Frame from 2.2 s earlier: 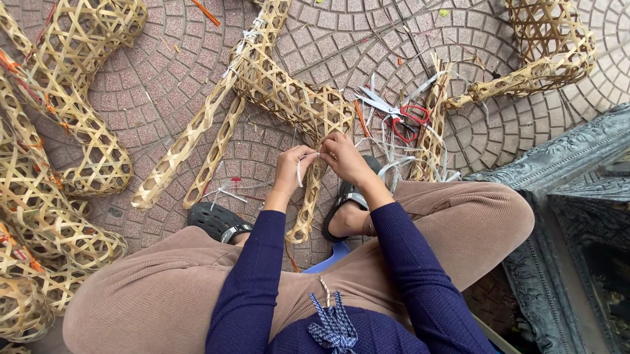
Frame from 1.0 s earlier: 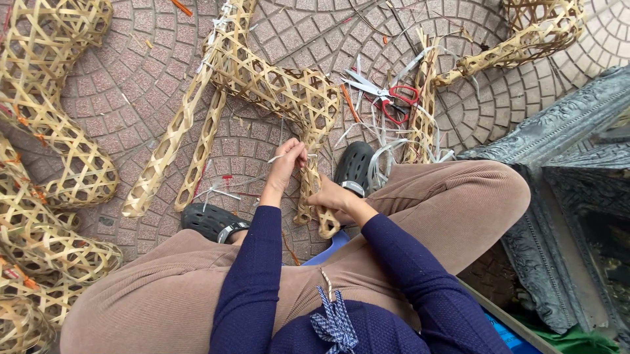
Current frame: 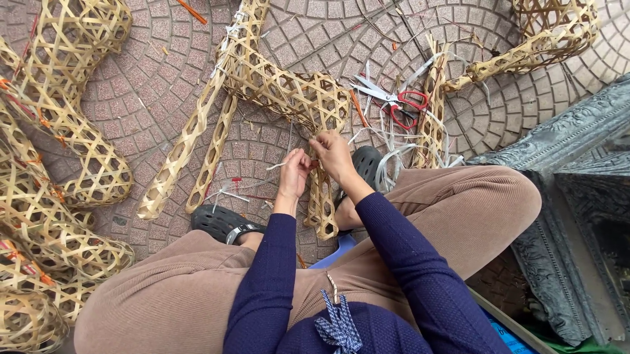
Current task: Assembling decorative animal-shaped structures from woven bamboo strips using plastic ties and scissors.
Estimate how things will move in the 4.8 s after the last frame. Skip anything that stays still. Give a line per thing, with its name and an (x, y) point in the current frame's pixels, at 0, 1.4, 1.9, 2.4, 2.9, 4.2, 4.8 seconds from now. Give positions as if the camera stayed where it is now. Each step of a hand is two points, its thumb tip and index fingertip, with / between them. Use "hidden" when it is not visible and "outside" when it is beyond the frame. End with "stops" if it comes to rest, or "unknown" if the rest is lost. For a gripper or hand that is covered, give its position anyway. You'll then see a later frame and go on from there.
red-handled scissors: (393, 99) (393, 99) (393, 99) (393, 99) (393, 99) (384, 99) (363, 148)
white plastic tie: (293, 162) (316, 150) (302, 150) (309, 153) (311, 155) stops
left hand: (300, 150)/(299, 161) (321, 152)/(318, 149) (313, 156)/(311, 152) (310, 159)/(295, 142) (310, 162)/(312, 161) (303, 170)/(303, 171) (304, 162)/(302, 166)
right hand: (310, 141)/(313, 147) (312, 146)/(314, 153) (315, 154)/(314, 154) (314, 162)/(318, 164) (311, 157)/(310, 160) (389, 112)/(388, 91) (370, 167)/(372, 140)

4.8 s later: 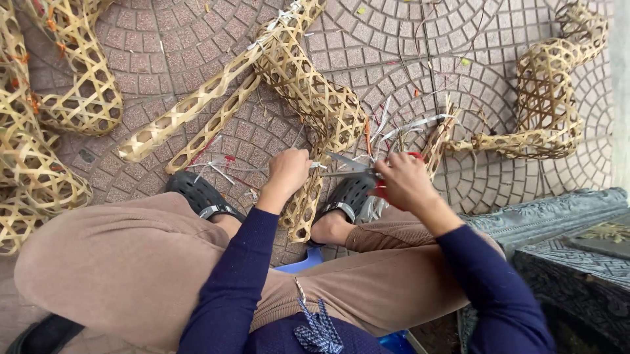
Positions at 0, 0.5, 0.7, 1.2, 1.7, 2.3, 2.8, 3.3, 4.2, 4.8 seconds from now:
woven bamboo animal figure with white ties: (303, 87) (305, 79) (302, 84) (305, 87) (306, 84) (337, 67) (319, 71) (320, 67) (327, 65) (354, 13)
red-handled scissors: (372, 172) (339, 167) (330, 174) (389, 160) (388, 170) stops
white plastic tie: (315, 164) (323, 158) (299, 157) (272, 163) hidden hidden hidden hidden hidden hidden
left hand: (310, 165)/(306, 169) (318, 157)/(315, 160) (331, 171)/(327, 174) (265, 169)/(261, 152) (229, 104)/(217, 75) (249, 118)/(232, 96) (244, 127)/(227, 110) (248, 126)/(228, 106) (259, 126)/(243, 113) (307, 153)/(304, 140)
right hand: (371, 192)/(381, 168) (334, 184)/(345, 169) (336, 186)/(340, 172) (381, 164)/(396, 159) (307, 177)/(320, 166) (354, 136)/(363, 119) (356, 128)/(359, 121) (356, 136)/(364, 126) (361, 133)/(363, 134) (292, 107)/(311, 86)

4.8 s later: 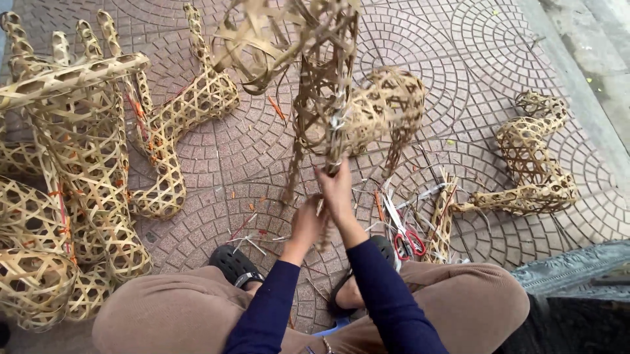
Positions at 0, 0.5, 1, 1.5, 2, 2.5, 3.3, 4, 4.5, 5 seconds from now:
woven bamboo animal figure with white ties: (352, 113) (353, 122) (356, 131) (356, 136) (323, 114) (355, 107) (343, 123) (366, 145) (359, 158) (355, 131)
left hand: (329, 208)/(326, 199) (305, 197)/(298, 178) (312, 191)/(303, 166) (314, 190)/(296, 161) (319, 173)/(312, 149) (318, 180)/(307, 148) (322, 184)/(313, 157) (268, 237)/(265, 244) (313, 205)/(306, 188) (332, 189)/(327, 171)
right hand: (315, 172)/(328, 158) (346, 186)/(359, 174) (382, 193)/(374, 186) (382, 180)/(376, 180) (343, 188)/(349, 177) (380, 181)/(372, 169) (382, 51)/(396, 60) (377, 192)/(375, 177) (385, 194)/(368, 178) (370, 226)/(375, 236)

